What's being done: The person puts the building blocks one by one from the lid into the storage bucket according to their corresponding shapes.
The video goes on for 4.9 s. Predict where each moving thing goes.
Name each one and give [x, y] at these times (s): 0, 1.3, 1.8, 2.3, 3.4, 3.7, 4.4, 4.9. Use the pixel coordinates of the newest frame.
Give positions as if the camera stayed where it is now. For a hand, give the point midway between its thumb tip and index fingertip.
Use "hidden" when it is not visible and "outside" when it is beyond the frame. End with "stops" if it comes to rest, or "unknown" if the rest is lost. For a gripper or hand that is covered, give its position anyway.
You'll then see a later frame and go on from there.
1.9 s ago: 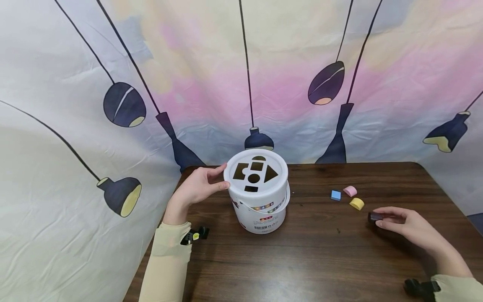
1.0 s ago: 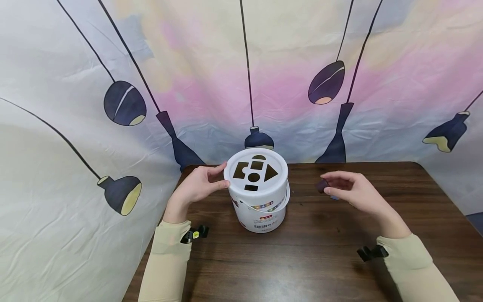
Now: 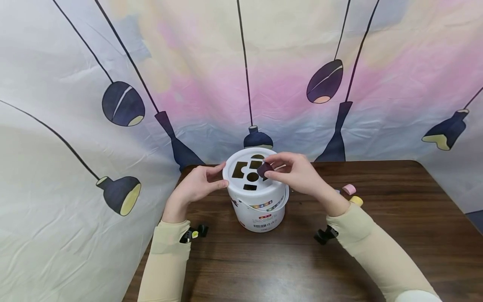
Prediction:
right hand: [259, 168] [246, 175] [246, 174] [248, 173] [316, 175] [335, 182] [352, 200] [350, 202]

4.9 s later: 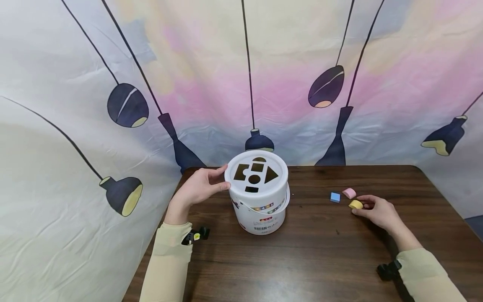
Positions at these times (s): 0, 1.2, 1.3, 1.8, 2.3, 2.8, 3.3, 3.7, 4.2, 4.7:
yellow half-round block: [356, 205] [359, 201] [360, 199] [348, 186] [311, 167] [291, 157] [275, 156] [262, 156] stops
right hand: [351, 206] [355, 203] [356, 200] [344, 186] [308, 165] [287, 154] [268, 156] [256, 155] stops

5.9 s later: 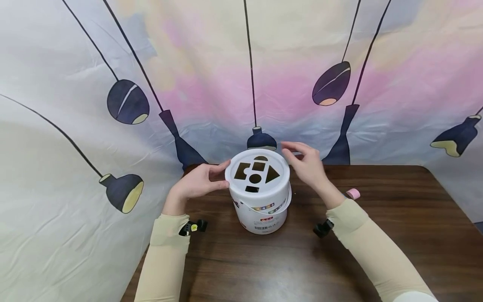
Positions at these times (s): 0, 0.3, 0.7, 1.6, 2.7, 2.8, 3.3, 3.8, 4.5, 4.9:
blue square block: [338, 198] [338, 198] [338, 197] [338, 198] [334, 199] [333, 196] [322, 174] [293, 168] [254, 185] [251, 187]
right hand: [277, 147] [311, 168] [329, 193] [330, 200] [328, 199] [327, 196] [317, 172] [289, 165] [248, 183] [244, 186]

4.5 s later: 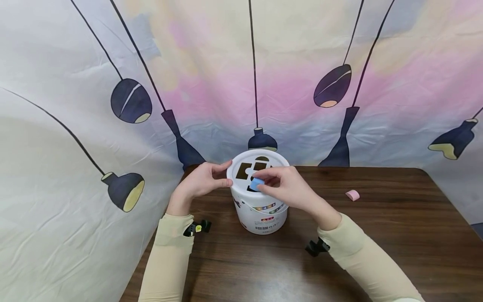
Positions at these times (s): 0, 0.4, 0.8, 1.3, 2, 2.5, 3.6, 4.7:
pink half-round block: [352, 195] [352, 195] [352, 195] [352, 195] [352, 195] [353, 195] [352, 195] [339, 176]
right hand: [250, 183] [246, 185] [248, 186] [286, 160] [342, 180] [345, 193] [346, 194] [334, 175]

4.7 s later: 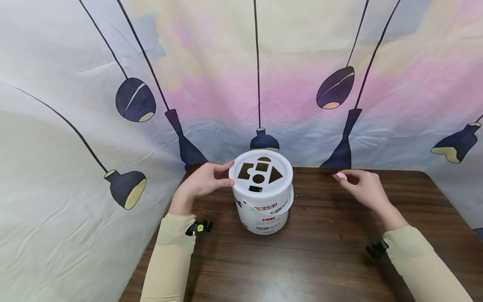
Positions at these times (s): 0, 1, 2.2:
pink half-round block: [340, 177] [269, 155] [264, 156]
right hand: [335, 176] [261, 153] [257, 154]

